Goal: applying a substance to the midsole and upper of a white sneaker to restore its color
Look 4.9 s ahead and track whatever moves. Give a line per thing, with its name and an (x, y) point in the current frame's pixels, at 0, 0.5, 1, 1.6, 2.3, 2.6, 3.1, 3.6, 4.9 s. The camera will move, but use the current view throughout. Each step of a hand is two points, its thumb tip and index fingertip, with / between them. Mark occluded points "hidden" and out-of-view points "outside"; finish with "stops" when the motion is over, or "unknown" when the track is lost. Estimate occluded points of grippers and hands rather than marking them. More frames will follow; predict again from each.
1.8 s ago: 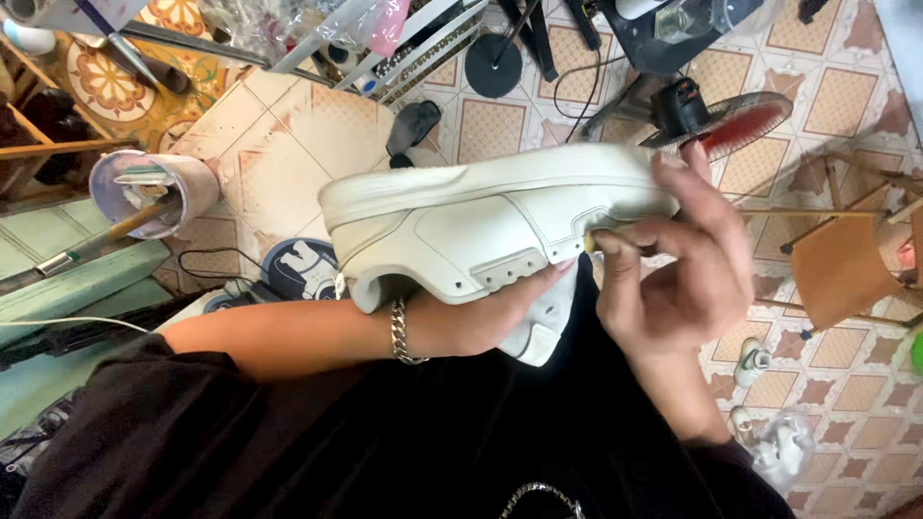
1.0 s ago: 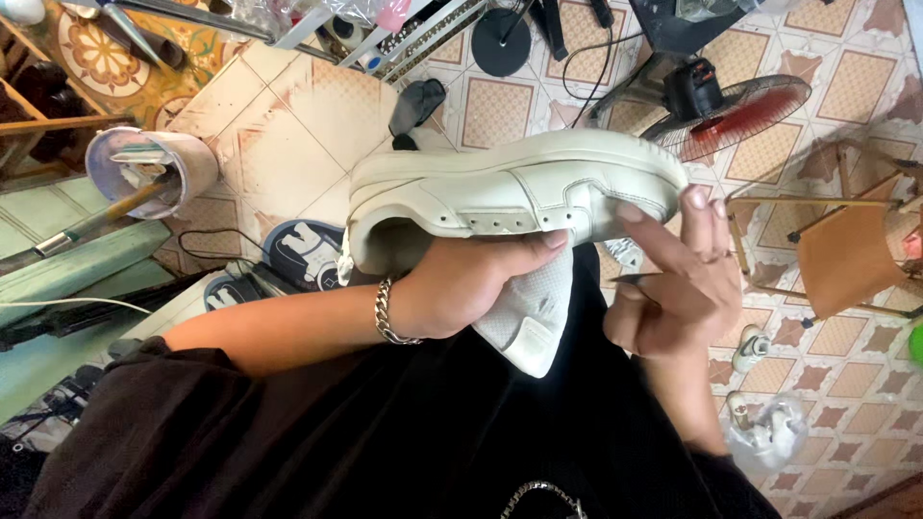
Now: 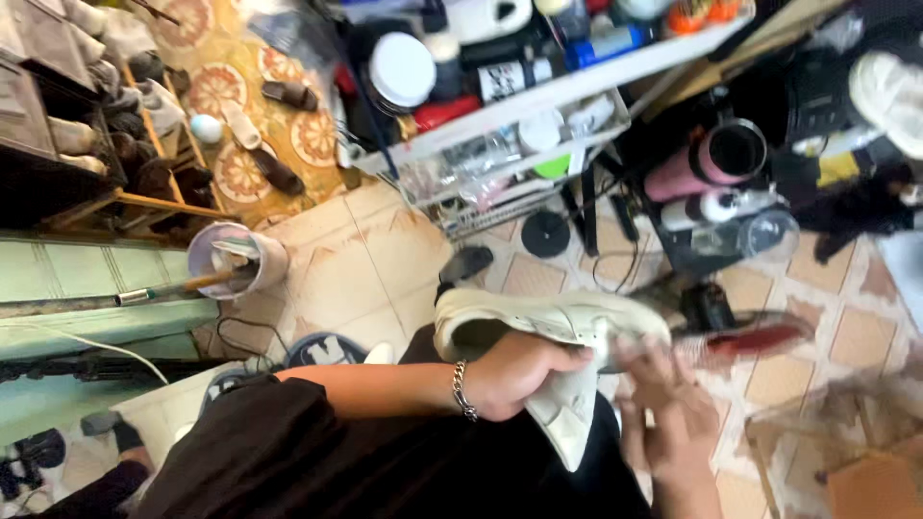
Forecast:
white sneaker: (551, 332) (499, 318) (393, 292) (366, 306) (391, 301) (397, 309) (489, 277) (580, 261) (587, 274)
blue-handled paintbrush: hidden (325, 140) (325, 140) (325, 140) (380, 127) (580, 252) (684, 236) (768, 225) (837, 267)
left hand: (593, 357)/(598, 344) (534, 328)/(537, 328) (427, 295)/(431, 293) (405, 328)/(409, 306) (419, 320)/(427, 305) (431, 319)/(429, 314) (536, 276)/(520, 272) (654, 239)/(624, 237) (642, 324)/(680, 282)
right hand: (627, 396)/(635, 370) (555, 396)/(557, 365) (579, 222)/(566, 240) (387, 137)/(402, 128) (451, 213)/(441, 160) (584, 262)/(580, 250) (613, 270)/(645, 284) (666, 265)/(715, 262) (710, 243)/(779, 268)

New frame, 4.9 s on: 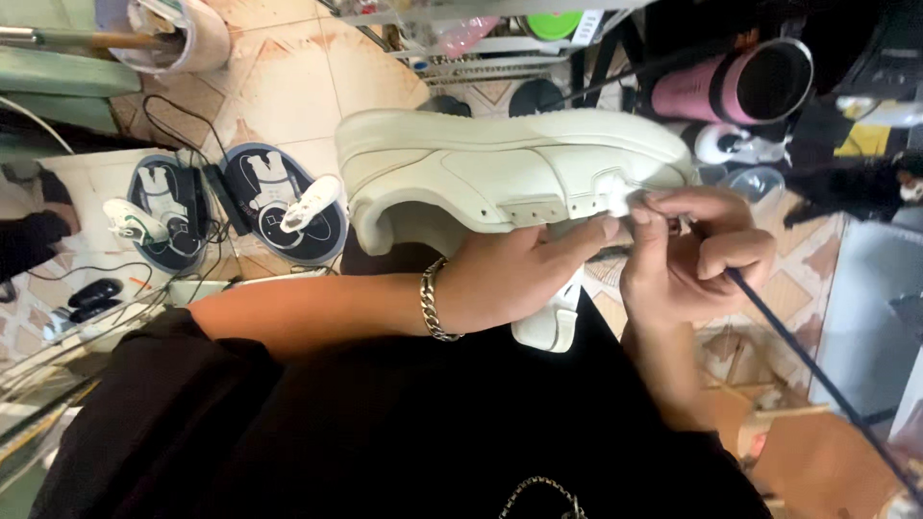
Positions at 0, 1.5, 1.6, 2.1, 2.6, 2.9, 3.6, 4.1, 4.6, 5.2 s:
white sneaker: (512, 180) (521, 217) (521, 216) (531, 197) (491, 215) (461, 204) (440, 172) stops
blue-handled paintbrush: (750, 293) (695, 383) (670, 380) (740, 374) outside outside (583, 111) (522, 168) (744, 152) hidden
small bottle of white paint: outside outside outside outside outside outside (446, 131) (456, 162) (533, 156) (516, 171)
gold bottle cap: outside outside outside outside outside outside (455, 121) (469, 156) (574, 141) hidden
left hand: (549, 254)/(606, 224) (608, 284)/(641, 269) (606, 285)/(641, 274) (630, 267)/(587, 194) (554, 221)/(543, 191) (512, 264)/(444, 223) (457, 177)/(470, 100) (468, 177)/(464, 162) (534, 179)/(526, 156) (529, 197)/(515, 179)
right hand: (644, 197)/(700, 256) (659, 284)/(680, 342) (658, 281)/(658, 334) (659, 270)/(683, 330) outside outside (448, 146)/(506, 180) (463, 180)/(485, 142) (572, 173)/(648, 203) unknown

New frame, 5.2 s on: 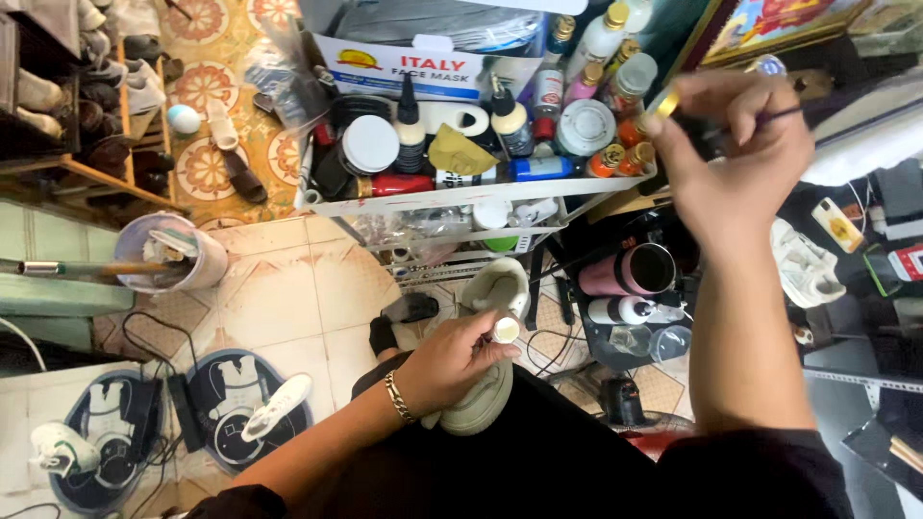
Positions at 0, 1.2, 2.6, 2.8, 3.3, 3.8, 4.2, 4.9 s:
white sneaker: (483, 360) (483, 360) (454, 325) (500, 310) (611, 355) (587, 348) (547, 325) (510, 295)
blue-handled paintbrush: (772, 115) (560, 285) (792, 250) (675, 310) (744, 321) (710, 309) (765, 212) (709, 93)
small bottle of white paint: (503, 332) (489, 314) (599, 115) stops
left hand: (515, 348)/(502, 339) (491, 329)/(485, 317) (449, 363)/(449, 329) (501, 331)/(502, 308) (580, 426)/(523, 424) (613, 348)/(626, 254) (557, 327)/(534, 226) (519, 314)/(507, 223)
right hand: (652, 109)/(733, 136) (488, 328)/(542, 335) (784, 221)/(744, 238) (624, 296)/(618, 322) (662, 318)/(681, 339) (642, 328)/(673, 323) (821, 227)/(793, 219) (686, 91)/(713, 56)

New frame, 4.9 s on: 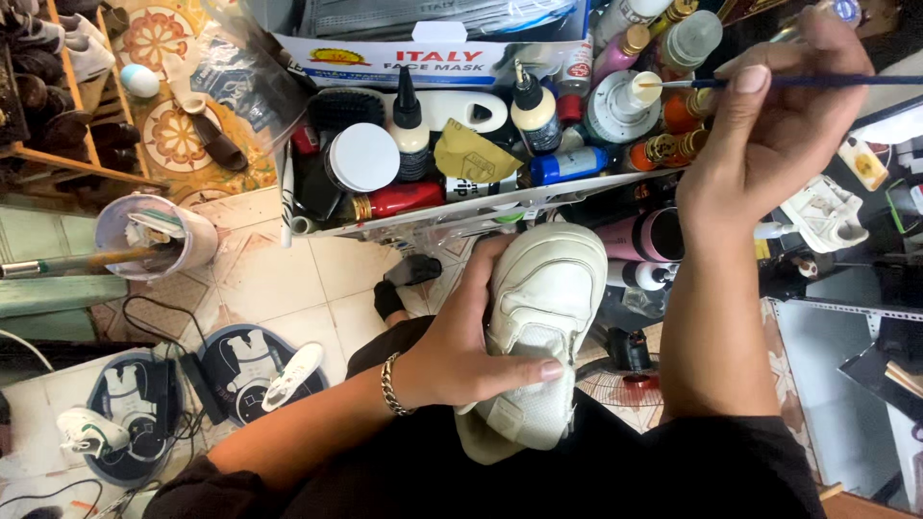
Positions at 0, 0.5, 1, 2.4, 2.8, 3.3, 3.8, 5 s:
white sneaker: (537, 332) (541, 332) (563, 339) (604, 336) (617, 344) (617, 340) stops
blue-handled paintbrush: (793, 81) (805, 82) (815, 98) (743, 399) (740, 412) (743, 406) (733, 423) (744, 432)
left hand: (552, 365)/(526, 239) (560, 358)/(529, 235) (585, 366)/(547, 226) (631, 376)/(600, 257) (644, 384)/(613, 261) (641, 382)/(610, 262) (642, 385)/(610, 261) (639, 386)/(604, 264)
right hand: (760, 75)/(805, 29) (772, 73)/(823, 37) (763, 83)/(791, 76) (737, 381)/(778, 407) (725, 374)/(757, 410) (725, 369)/(763, 407) (715, 389)/(754, 416) (733, 454)/(683, 408)

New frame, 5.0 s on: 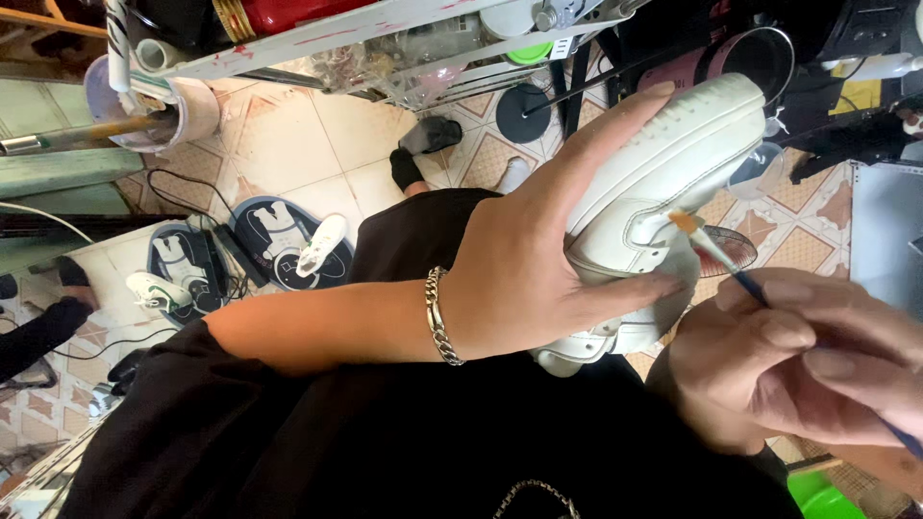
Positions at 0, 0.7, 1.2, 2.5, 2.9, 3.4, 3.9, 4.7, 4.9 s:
blue-handled paintbrush: (808, 339) (812, 333) (789, 349) (777, 351) (782, 362) (767, 367) (759, 367) (751, 370) (739, 370)
right hand: (784, 364)/(728, 304) (813, 294)/(813, 325) (754, 314)/(754, 315) (765, 321)/(723, 294) (777, 365)/(725, 301) (752, 365)/(733, 322) (715, 355)/(750, 344) (720, 343)/(762, 365) (710, 329)/(744, 358)

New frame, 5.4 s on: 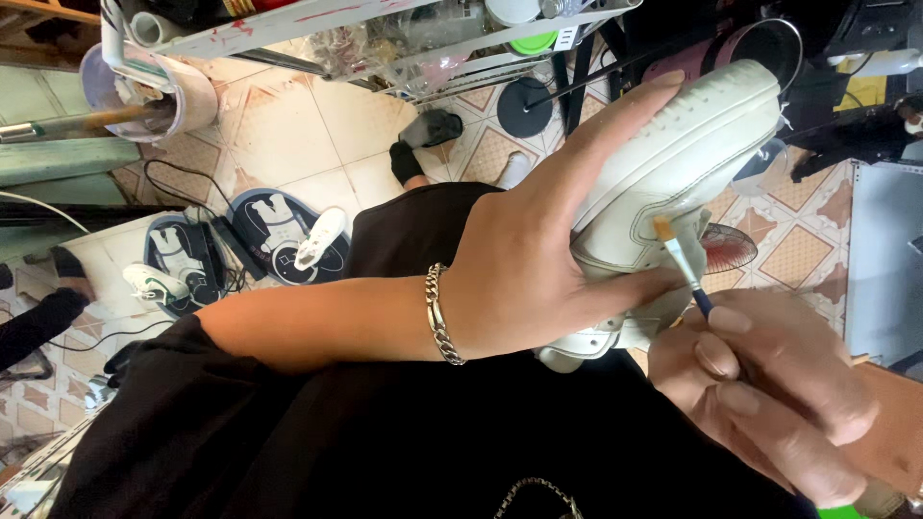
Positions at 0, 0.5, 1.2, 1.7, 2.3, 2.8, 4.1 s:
white sneaker: (653, 208) (648, 207) (639, 211) (630, 211) (618, 216) (555, 210) (523, 201)
blue-handled paintbrush: (736, 363) (746, 356) (786, 351) (820, 316) (841, 314) outside (740, 281)
left hand: (686, 281)/(661, 95) (683, 280)/(652, 93) (673, 277)/(641, 86) (654, 272)/(627, 85) (650, 269)/(613, 78) (588, 241)/(542, 48) (558, 254)/(494, 50)
right hand: (699, 308)/(741, 382) (719, 298)/(761, 378) (717, 277)/(782, 340) (811, 258)/(826, 312) (801, 253)/(839, 299) outside (668, 223)/(737, 272)

